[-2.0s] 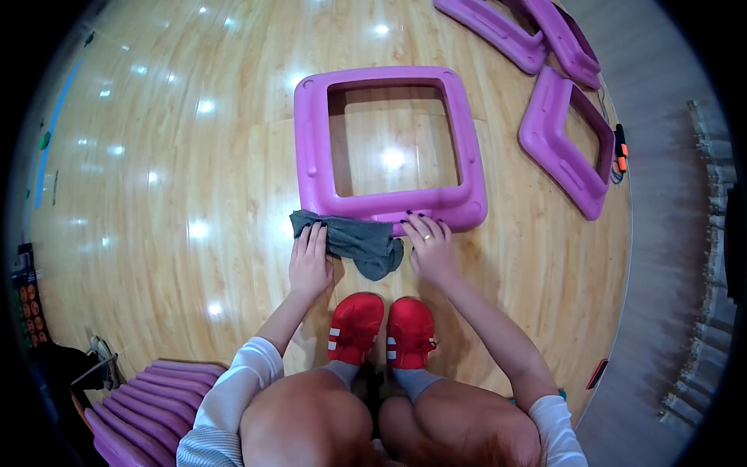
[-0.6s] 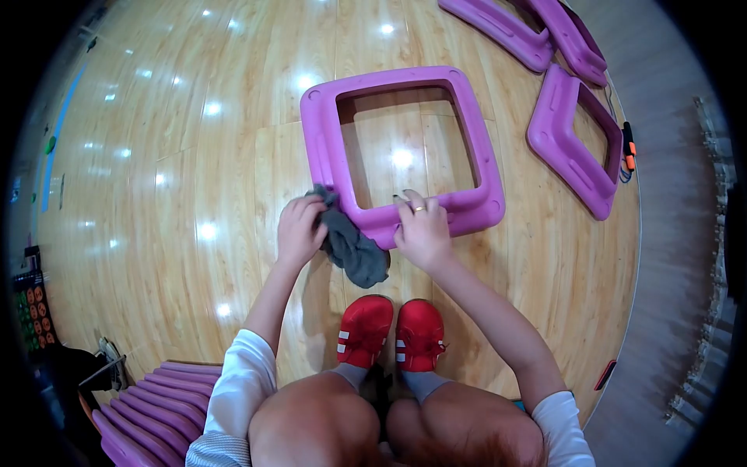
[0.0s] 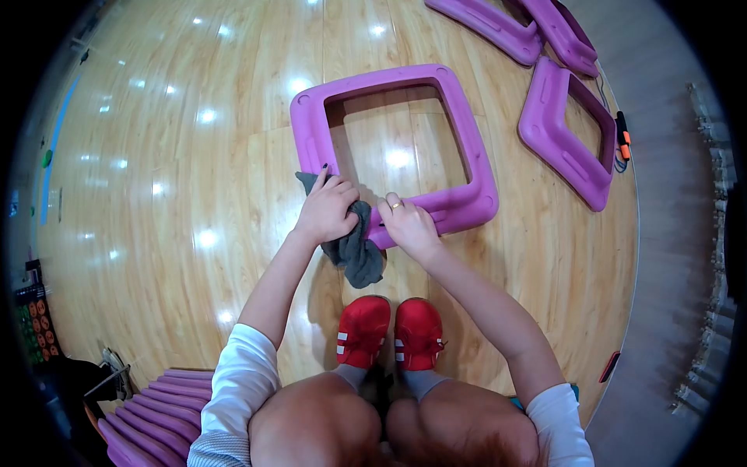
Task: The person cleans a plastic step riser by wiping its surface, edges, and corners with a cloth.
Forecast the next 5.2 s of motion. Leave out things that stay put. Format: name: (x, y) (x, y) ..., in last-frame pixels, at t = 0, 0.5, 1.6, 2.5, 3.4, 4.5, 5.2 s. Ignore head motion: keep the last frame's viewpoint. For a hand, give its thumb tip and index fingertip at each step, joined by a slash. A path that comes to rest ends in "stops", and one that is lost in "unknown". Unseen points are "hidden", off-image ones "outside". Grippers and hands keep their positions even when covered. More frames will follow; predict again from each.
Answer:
purple plastic step riser: (393, 152) (389, 148) (363, 156) stops
dark gray cloth: (353, 241) (359, 242) (396, 229) (360, 253) (349, 230) (356, 230) (356, 234)
left hand: (350, 212)/(351, 201) (338, 209)/(350, 195) (365, 222)/(359, 203) (291, 257)/(285, 245) (277, 213)/(265, 218) (368, 269)/(366, 235) (379, 266)/(373, 233)
right hand: (389, 213)/(387, 204) (398, 211)/(395, 202) (415, 229)/(416, 186) (409, 267)/(411, 255) (412, 212)/(416, 200) (391, 258)/(382, 235) (401, 262)/(393, 239)

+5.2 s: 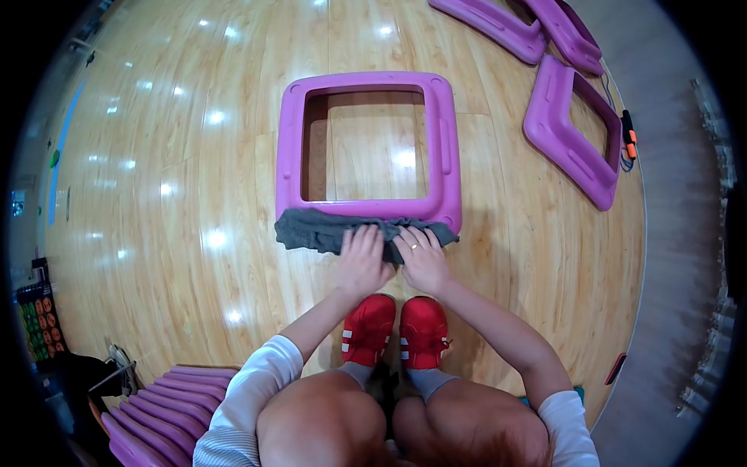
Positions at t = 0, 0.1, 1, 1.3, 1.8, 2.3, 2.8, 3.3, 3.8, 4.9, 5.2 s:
dark gray cloth: (362, 232) (362, 236) (361, 236) (367, 238) (361, 238) (366, 247) (371, 246) (372, 245) (372, 244) (367, 243) (384, 255)
left hand: (384, 264)/(378, 231) (397, 263)/(395, 230) (393, 261)/(391, 228) (354, 259)/(347, 228) (395, 256)/(393, 226) (385, 278)/(387, 248) (349, 268)/(348, 240) (388, 265)/(388, 238) (343, 263)/(339, 235) (338, 259)/(332, 234) (375, 267)/(379, 250)
right hand: (406, 261)/(398, 238) (410, 261)/(407, 239) (409, 264)/(401, 242) (411, 266)/(400, 245) (410, 266)/(402, 245) (410, 272)/(402, 253) (415, 268)/(406, 249) (419, 265)/(413, 244) (414, 264)/(404, 243) (395, 268)/(387, 245) (385, 266)/(382, 238)

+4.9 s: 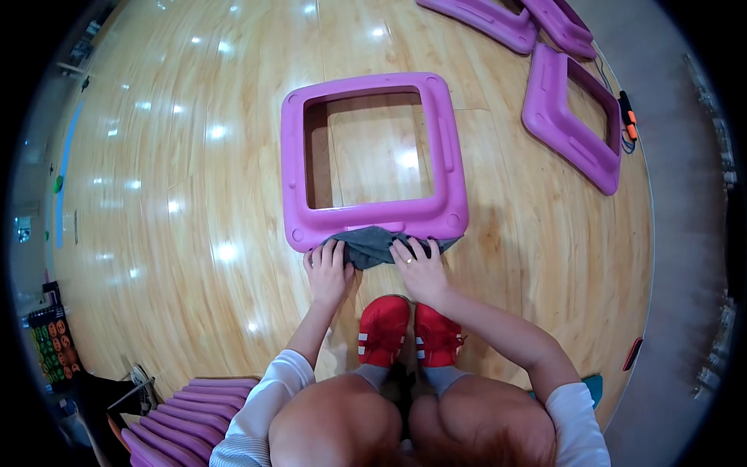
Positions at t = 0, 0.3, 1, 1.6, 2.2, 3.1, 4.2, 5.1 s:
purple plastic step riser: (373, 160) (373, 160) (373, 161) (373, 160) (372, 160) (362, 149) (380, 123) (380, 117)
dark gray cloth: (376, 246) (393, 256) (407, 244) (427, 219) (455, 227) (494, 197) (353, 99) (526, 79)
left hand: (348, 264)/(340, 240) (385, 269)/(387, 252) (364, 220)/(365, 202) (355, 220)/(353, 186) (372, 224)/(364, 203) (387, 112)/(362, 112) (261, 147)/(243, 96) (268, 133)/(244, 82)
right hand: (405, 269)/(396, 247) (395, 268)/(390, 240) (412, 241)/(406, 232) (369, 215)/(366, 205) (482, 214)/(486, 203) (449, 206)/(471, 134) unknown

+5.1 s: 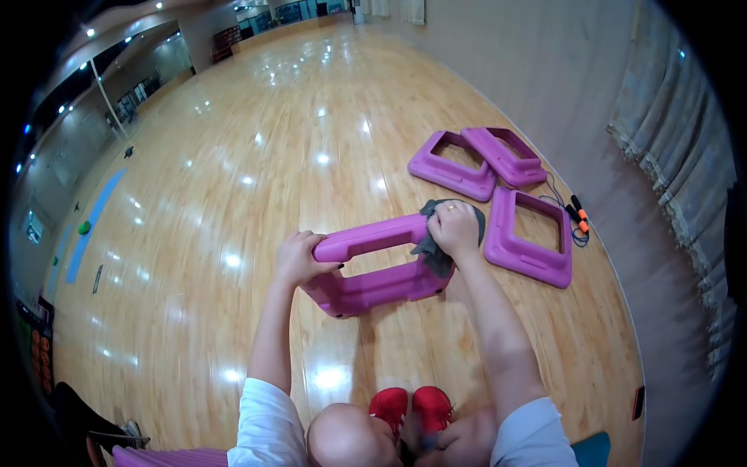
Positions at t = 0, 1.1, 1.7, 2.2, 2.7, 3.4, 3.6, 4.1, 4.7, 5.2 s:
purple plastic step riser: (385, 264) (376, 264) (381, 264) (377, 262) (382, 258) (357, 276) (375, 277) stops
dark gray cloth: (444, 237) (439, 228) (417, 237) (436, 237) (451, 238) (427, 304) (425, 316) (422, 319) (412, 318) (407, 320)
left hand: (336, 265)/(326, 239) (317, 230)/(315, 243) (318, 228)/(315, 239) (318, 229)/(314, 242) (337, 261)/(322, 238) (308, 296)/(310, 305) (339, 313)/(345, 331) (366, 327)/(375, 340) (374, 341)/(379, 352) (373, 336)/(373, 346)
right hand: (432, 214)/(436, 213) (409, 215)/(414, 215) (343, 248)/(341, 229) (425, 213)/(431, 212) (491, 206)/(482, 207) (438, 278)/(434, 285) (428, 299)/(427, 301) (405, 338)/(406, 333) (388, 338)/(389, 326) (389, 315)/(393, 313)

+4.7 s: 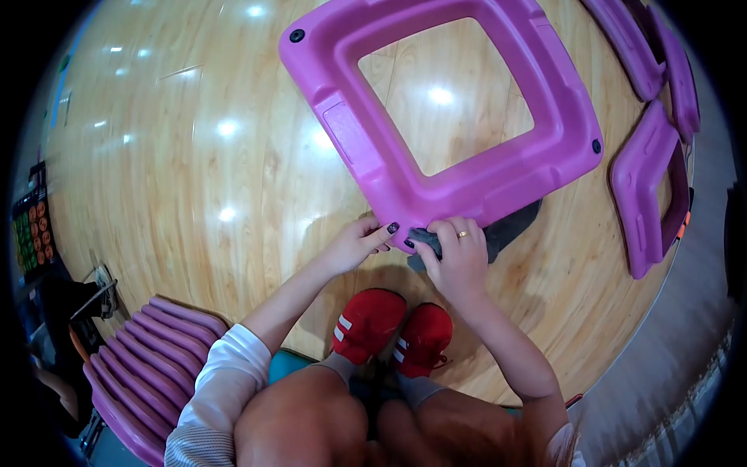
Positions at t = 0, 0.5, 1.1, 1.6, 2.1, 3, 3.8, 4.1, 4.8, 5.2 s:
purple plastic step riser: (444, 99) (449, 96) (448, 95) (446, 93) (446, 93) (452, 95) (475, 101) (476, 102) (475, 108) (473, 122)
dark gray cloth: (484, 235) (474, 236) (489, 237) (492, 230) (495, 230) (476, 242) (338, 197) (387, 205) (391, 216) (373, 226)
left hand: (392, 225)/(392, 235) (394, 222)/(386, 228) (398, 256)/(392, 251) (403, 249)/(392, 244) (399, 248)/(391, 244) (386, 248)/(383, 245) (316, 212)/(314, 195) (410, 235)/(425, 221) (402, 240)/(412, 228) (389, 252)/(400, 241)
right hand: (421, 244)/(432, 226) (444, 204)/(453, 201) (437, 247)/(444, 244) (429, 242)/(433, 235) (428, 226)/(430, 225) (406, 265)/(407, 242) (459, 236)/(460, 214) (457, 235)/(453, 213) (451, 242)/(444, 218) (448, 258)/(443, 232)

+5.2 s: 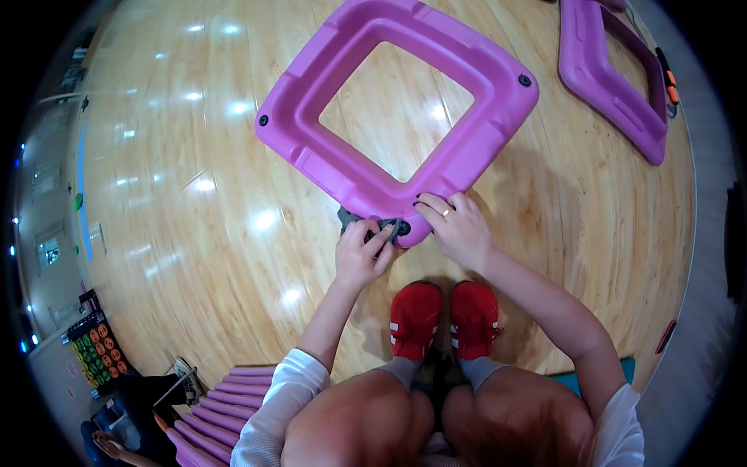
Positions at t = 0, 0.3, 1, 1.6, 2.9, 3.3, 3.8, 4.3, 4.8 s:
left hand: (387, 242)/(389, 227) (382, 246)/(384, 229) (391, 236)/(392, 222) (394, 226)/(396, 213) (396, 261)/(402, 247) (412, 243)/(419, 227) (392, 258)/(403, 246) (389, 231)/(395, 216) (391, 257)/(397, 243)
right hand: (440, 226)/(422, 206) (444, 227)/(421, 207) (443, 231)/(423, 208) (441, 230)/(422, 206) (434, 240)/(422, 206) (442, 233)/(424, 207) unknown

